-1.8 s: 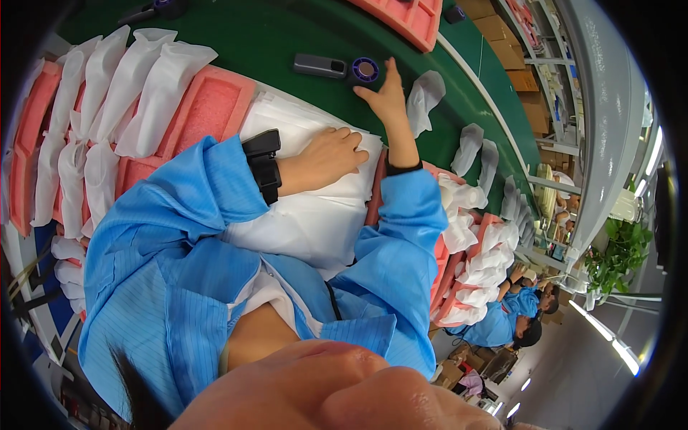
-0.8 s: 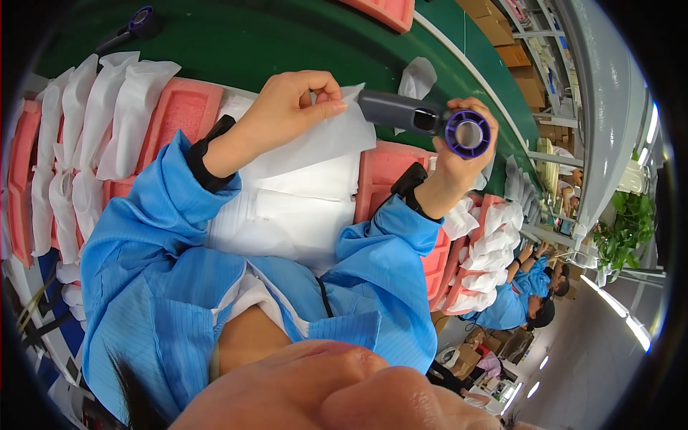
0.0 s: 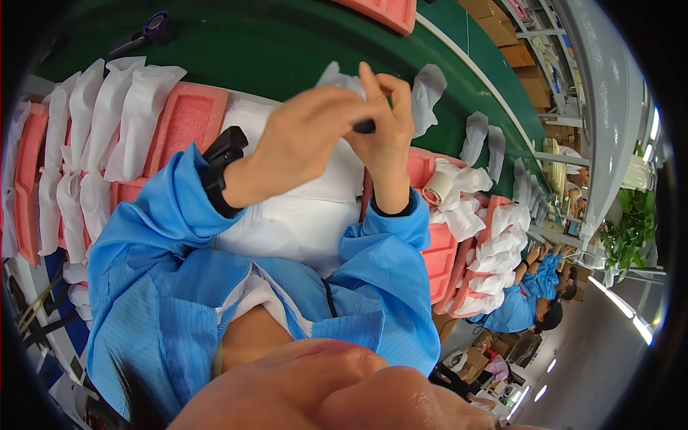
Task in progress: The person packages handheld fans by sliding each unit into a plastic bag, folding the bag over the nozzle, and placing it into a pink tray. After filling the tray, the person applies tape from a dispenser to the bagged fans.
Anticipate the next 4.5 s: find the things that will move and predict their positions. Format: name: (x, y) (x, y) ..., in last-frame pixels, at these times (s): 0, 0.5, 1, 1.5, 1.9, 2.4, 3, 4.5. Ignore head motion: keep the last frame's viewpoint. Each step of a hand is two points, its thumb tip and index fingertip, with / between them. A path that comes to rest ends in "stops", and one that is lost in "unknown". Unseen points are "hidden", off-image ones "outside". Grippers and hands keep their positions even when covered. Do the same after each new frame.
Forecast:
dark gray and purple handheld fan: (360, 116) (341, 99) (357, 69) (312, 84) (395, 75) (442, 116) stops
translucent white plastic bag: (339, 84) (338, 91) (360, 69) (311, 84) (396, 76) (442, 117) stops
dark gray and purple handheld fan: (147, 33) (147, 33) (147, 33) (147, 33) (147, 33) (147, 33) (254, 46) (374, 119)
left hand: (341, 124)/(364, 99) (335, 110)/(357, 71) (335, 85)/(325, 52) (305, 49)/(291, 36) (352, 176)/(350, 157) (354, 170)/(357, 157) (344, 161)/(341, 158) (325, 74)/(327, 75)
right hand: (343, 118)/(358, 72) (325, 117)/(371, 75) (333, 110)/(347, 81) (336, 125)/(336, 104) (393, 106)/(404, 80) (219, 34)/outside (269, 70)/(292, 26) (372, 124)/(388, 99)

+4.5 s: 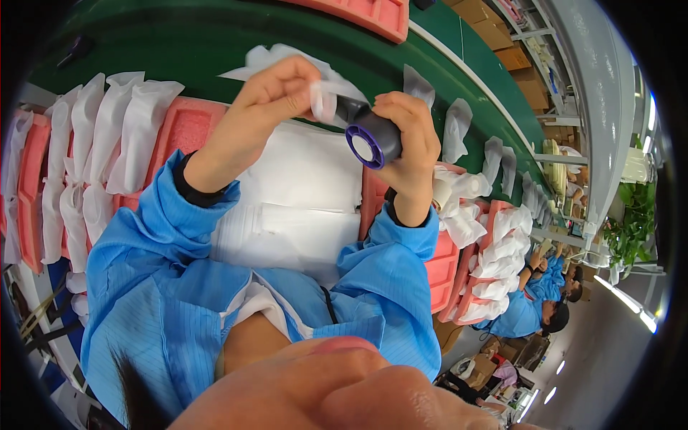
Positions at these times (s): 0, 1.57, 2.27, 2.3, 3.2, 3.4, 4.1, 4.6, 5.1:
dark gray and purple handheld fan: (363, 129) (329, 90) (303, 113) (301, 117) (419, 98) stops
translucent white plastic bag: (301, 77) (339, 82) (307, 111) (306, 114) (421, 92) stops
dark gray and purple handheld fan: (75, 51) (75, 51) (75, 51) (75, 51) (75, 51) (75, 51) (86, 48) (93, 46) (302, 86)
left hand: (315, 87)/(317, 88) (329, 115)/(313, 63) (313, 84)/(295, 70) (306, 78)/(289, 66) (337, 173)/(330, 156) (338, 172)/(334, 154) (138, 20)/(122, 11) (131, 39)/(122, 27) (301, 101)/(309, 59)
right hand: (365, 134)/(378, 108) (330, 117)/(352, 87) (324, 139)/(333, 101) (327, 144)/(332, 107) (386, 103)/(386, 88) (383, 101)/(385, 88) (383, 98)/(385, 86) (379, 100)/(379, 88) (312, 112)/(342, 70)

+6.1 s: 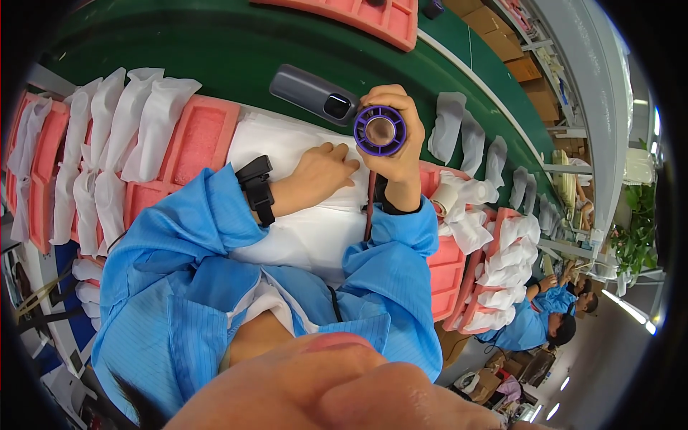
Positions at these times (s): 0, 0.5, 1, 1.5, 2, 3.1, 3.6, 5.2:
dark gray and purple handheld fan: (346, 111) (454, 148) (362, 121) (372, 115) (350, 99) (410, 87) (480, 163) (480, 163)
translucent white plastic bag: (296, 145) (325, 160) (335, 96) (362, 98) (339, 81) (408, 86) (477, 161) (477, 161)
cream handheld fan, partly bagged: (451, 207) (451, 207) (451, 207) (451, 207) (451, 207) (451, 207) (451, 207) (456, 194)
left hand: (350, 183)/(346, 171) (342, 152)/(334, 146) (323, 94)/(324, 99) (338, 142)/(346, 134) (329, 127)/(330, 78) (330, 120)/(325, 112) (331, 176)/(321, 168) (334, 172)/(323, 166)
right hand: (359, 146)/(371, 104) (455, 187)/(480, 134) (331, 149)/(351, 87) (338, 122)/(376, 77) (316, 139)/(346, 88) (381, 116)/(396, 97) (351, 115)/(340, 102) (440, 197)/(449, 198)

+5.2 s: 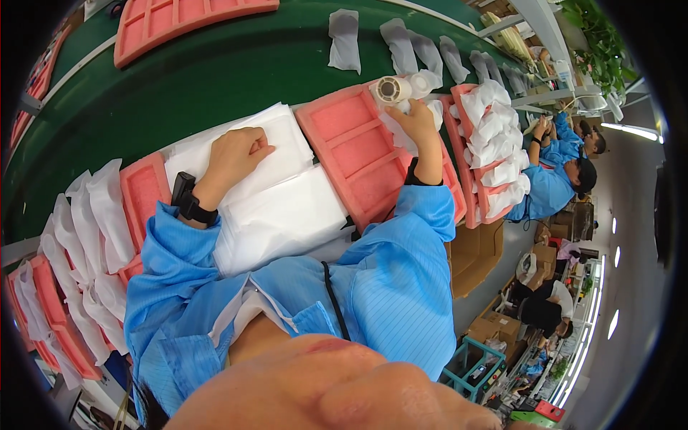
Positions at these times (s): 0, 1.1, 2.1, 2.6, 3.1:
cream handheld fan, partly bagged: (398, 99) (402, 116) (409, 123) (415, 115) (414, 116)
right hand: (384, 110)/(395, 107) (401, 124)/(409, 114) (414, 127)/(411, 116) (438, 121)/(433, 99) (425, 132)/(428, 110)

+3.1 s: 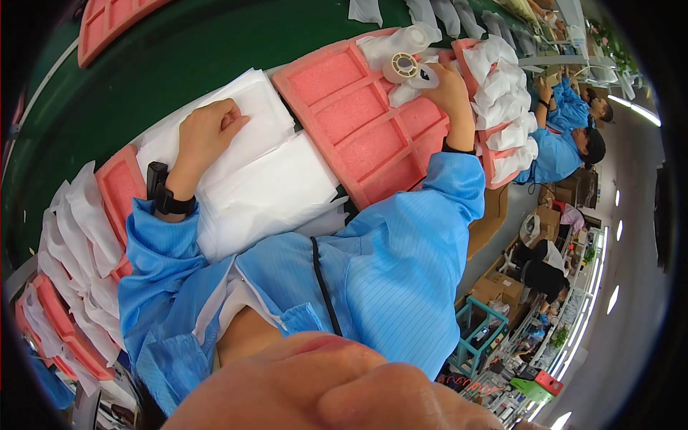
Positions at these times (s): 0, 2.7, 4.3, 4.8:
cream handheld fan, partly bagged: (411, 71) (411, 82) (394, 67) (395, 68)
right hand: (424, 88)/(425, 64) (409, 99)/(419, 64) (387, 76)/(394, 52) (400, 80)/(414, 49)

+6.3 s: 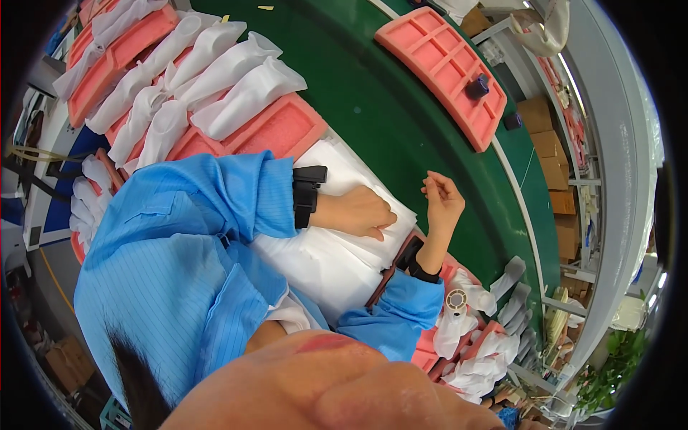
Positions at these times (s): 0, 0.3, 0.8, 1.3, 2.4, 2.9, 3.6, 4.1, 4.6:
left hand: (378, 239)/(376, 223) (378, 232)/(377, 219) (375, 235)/(373, 222) (377, 236)/(375, 221) (377, 236)/(374, 222) (379, 237)/(377, 222) (382, 251)/(388, 229) (271, 11)/outside (227, 2)/outside
right hand: (427, 177)/(428, 171) (422, 170)/(424, 163) (421, 177)/(422, 171) (421, 179)/(420, 173) (397, 195)/(400, 182) (400, 196)/(404, 183) (402, 193)/(405, 180) (408, 197)/(409, 186) (401, 202)/(402, 189)

